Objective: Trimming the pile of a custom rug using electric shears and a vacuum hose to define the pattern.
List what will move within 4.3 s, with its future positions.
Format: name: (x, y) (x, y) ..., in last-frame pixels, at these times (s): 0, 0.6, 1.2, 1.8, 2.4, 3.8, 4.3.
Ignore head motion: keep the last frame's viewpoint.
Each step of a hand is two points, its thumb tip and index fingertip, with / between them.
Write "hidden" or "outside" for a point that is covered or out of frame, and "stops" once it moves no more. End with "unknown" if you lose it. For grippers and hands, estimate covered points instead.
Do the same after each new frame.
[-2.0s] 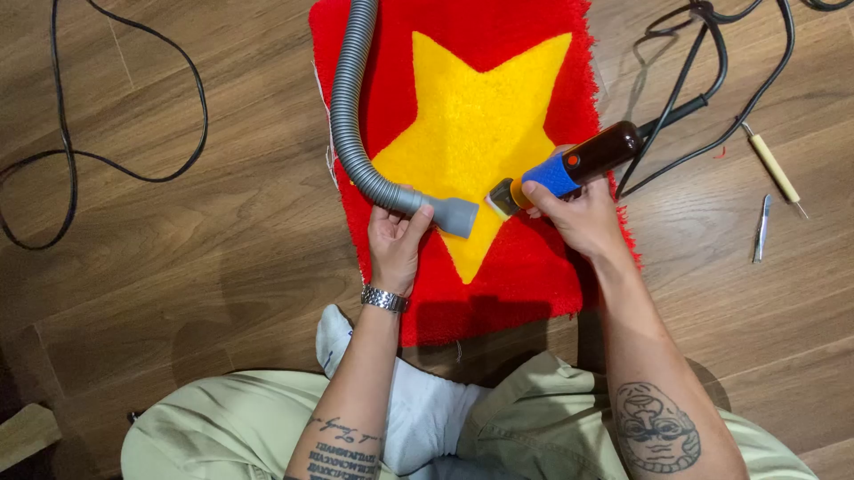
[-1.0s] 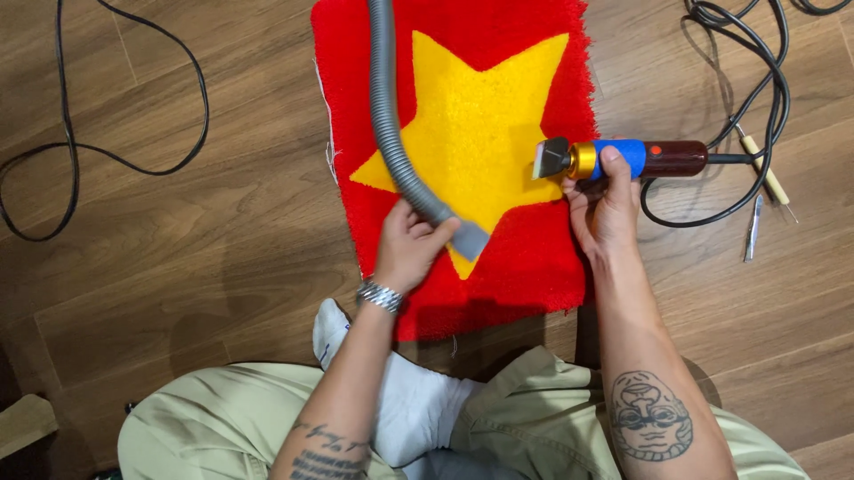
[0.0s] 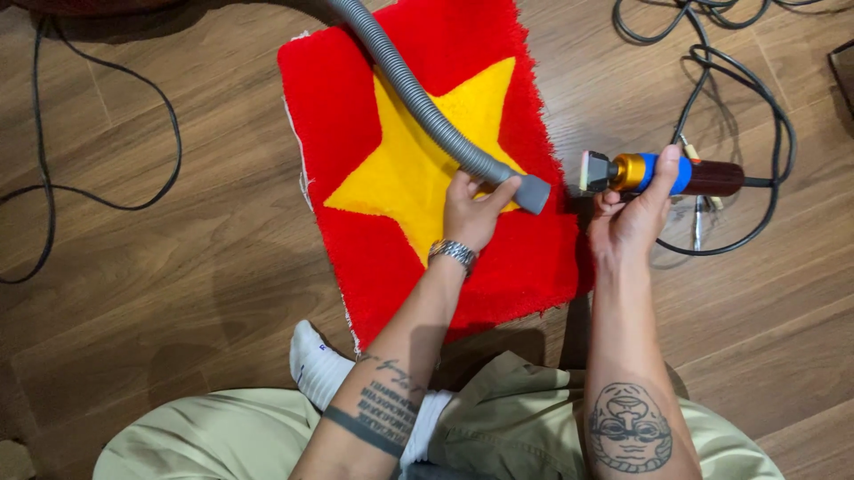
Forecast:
electric shears with blue grip: (662, 175) (597, 169) (600, 196) (720, 263) (625, 244) (553, 266) (452, 139)
gray vacuum hose: (416, 103) (362, 109) (176, 100) (160, 125) (310, 140) (277, 142) (273, 150)
left hand: (514, 182)/(489, 167) (471, 178)/(463, 183) (264, 159)/(240, 153) (229, 215)/(222, 207) (401, 270)/(381, 256) (368, 240)/(347, 232) (361, 231)/(344, 220)
right hand: (681, 145)/(652, 168) (616, 139)/(572, 162) (625, 169)/(586, 185) (762, 258)/(707, 245) (646, 236)/(609, 233) (545, 249)/(546, 261) (415, 169)/(440, 147)

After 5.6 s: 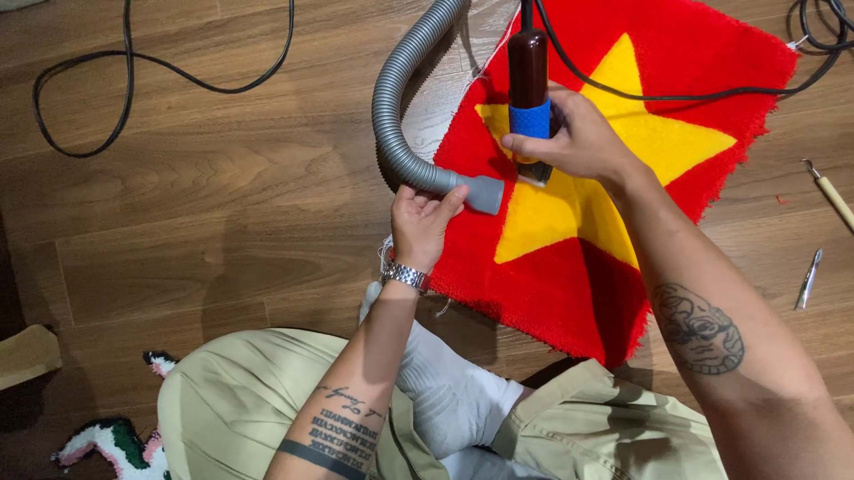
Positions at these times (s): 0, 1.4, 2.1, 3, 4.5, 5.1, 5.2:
electric shears with blue grip: (530, 109) (522, 119) (520, 124) (515, 132) (523, 141) (517, 159) (518, 160)
gray vacuum hose: (388, 96) (388, 103) (387, 106) (384, 108) (391, 115) stops
right hand: (507, 148)/(520, 119) (502, 154)/(515, 120) (492, 159)/(515, 137) (488, 168)/(511, 140) (495, 176)/(516, 149) (490, 192)/(508, 165) (490, 194)/(509, 166)

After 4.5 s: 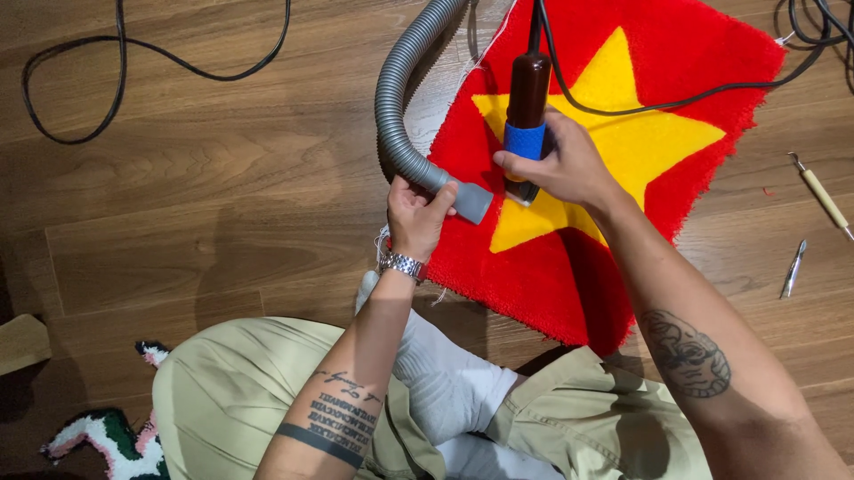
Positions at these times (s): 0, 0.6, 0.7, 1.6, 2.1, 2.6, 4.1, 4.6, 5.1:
electric shears with blue grip: (524, 129) (518, 148) (519, 149) (517, 162) (524, 164) (521, 174) (512, 190) stops
right hand: (495, 165)/(517, 138) (490, 181)/(508, 154) (490, 184)/(510, 156) (490, 196)/(508, 168) (495, 196)/(512, 170) (494, 207)/(509, 178) (492, 226)/(501, 195) (496, 231)/(499, 198) (500, 230)/(501, 196)

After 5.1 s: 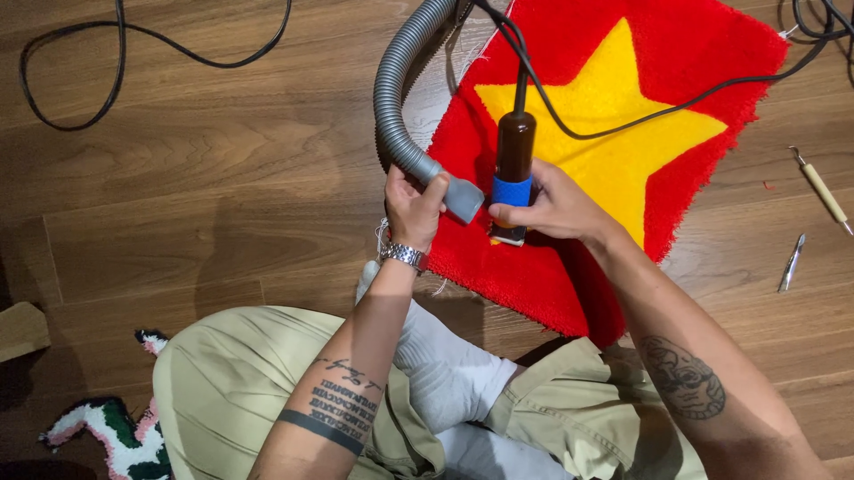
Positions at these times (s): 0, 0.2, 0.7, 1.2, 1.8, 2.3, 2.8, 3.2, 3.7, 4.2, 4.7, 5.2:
electric shears with blue grip: (512, 179) (508, 184) (608, 140) (620, 132) (625, 130) (627, 131) (638, 135) (729, 189) (788, 236) (769, 232) (713, 180) (700, 163)
gray vacuum hose: (387, 100) (387, 99) (423, 95) (388, 64) (401, 39) (355, 74) (368, 99) (346, 104) (300, 129) (420, 78) (337, 91) (364, 95)
left hand: (447, 171)/(428, 164) (446, 171)/(428, 164) (482, 198)/(456, 174) (481, 162)/(451, 141) (499, 139)/(474, 121) (501, 190)/(473, 172) (489, 224)/(460, 213) (539, 186)/(509, 167) (463, 214)/(443, 197) (612, 169)/(583, 149) (527, 165)/(503, 144) (562, 152)/(535, 134)
right hand: (499, 219)/(500, 185) (497, 221)/(497, 192) (590, 142)/(585, 129) (617, 120)/(597, 118) (629, 119)/(598, 122) (635, 118)/(596, 119) (655, 125)/(608, 114) (741, 179)/(710, 168) (800, 227)/(779, 218) (795, 219)/(757, 215) (701, 164)/(703, 176) (679, 144)/(684, 159)

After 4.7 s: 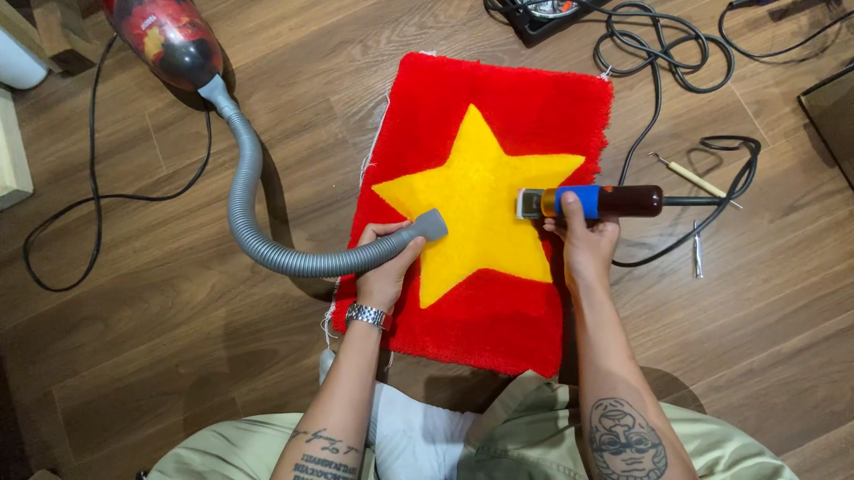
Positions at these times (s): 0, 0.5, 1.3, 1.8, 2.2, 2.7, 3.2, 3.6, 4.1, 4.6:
electric shears with blue grip: (588, 203) (566, 194) (565, 206) (553, 202) (557, 203) (617, 208) (626, 198) (605, 181) (598, 174) (593, 160)
gray vacuum hose: (247, 233) (274, 228) (275, 238) (273, 239) (272, 240) (310, 208) (311, 174) (283, 219) (280, 229) (279, 233)
left hand: (423, 240)/(402, 229) (453, 220)/(430, 212) (450, 223)/(429, 214) (450, 223)/(428, 214) (449, 222)/(428, 215) (498, 210)/(475, 198) (496, 197)/(472, 185) (468, 187)/(444, 179) stops
right hand: (570, 194)/(582, 201) (539, 185)/(556, 193) (540, 193)/(560, 203) (527, 189)/(546, 198) (533, 189)/(551, 199) (604, 191)/(617, 207) (614, 177)/(630, 194) (587, 162)/(607, 175) (578, 160)/(595, 170) (569, 143)/(589, 162)

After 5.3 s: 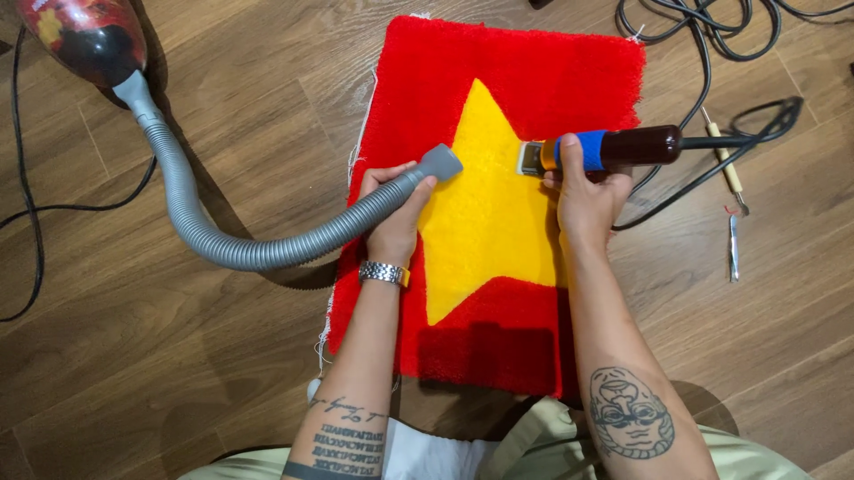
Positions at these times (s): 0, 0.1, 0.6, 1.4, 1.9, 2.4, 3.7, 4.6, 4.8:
electric shears with blue grip: (598, 151) (588, 149) (558, 136) (567, 118) (551, 108) (546, 98) (529, 95) (536, 125) (522, 132)
gray vacuum hose: (222, 249) (221, 255) (223, 260) (212, 273) (206, 271) (219, 262) (203, 272) (165, 279) (163, 282)
left hand: (432, 176)/(402, 170) (426, 179)/(398, 171) (427, 182)/(401, 173) (412, 179)/(386, 175) (409, 176)/(382, 174) (425, 184)/(399, 175) (386, 178)/(374, 169) (372, 191)/(350, 185) (369, 196)/(347, 192)
right hand: (575, 132)/(604, 154) (563, 136)/(586, 153) (528, 126)/(548, 136) (541, 114)/(561, 123) (526, 111)/(540, 116) (520, 105)/(537, 107) (502, 107)/(517, 102) (511, 127)/(523, 137) (495, 130)/(507, 144)

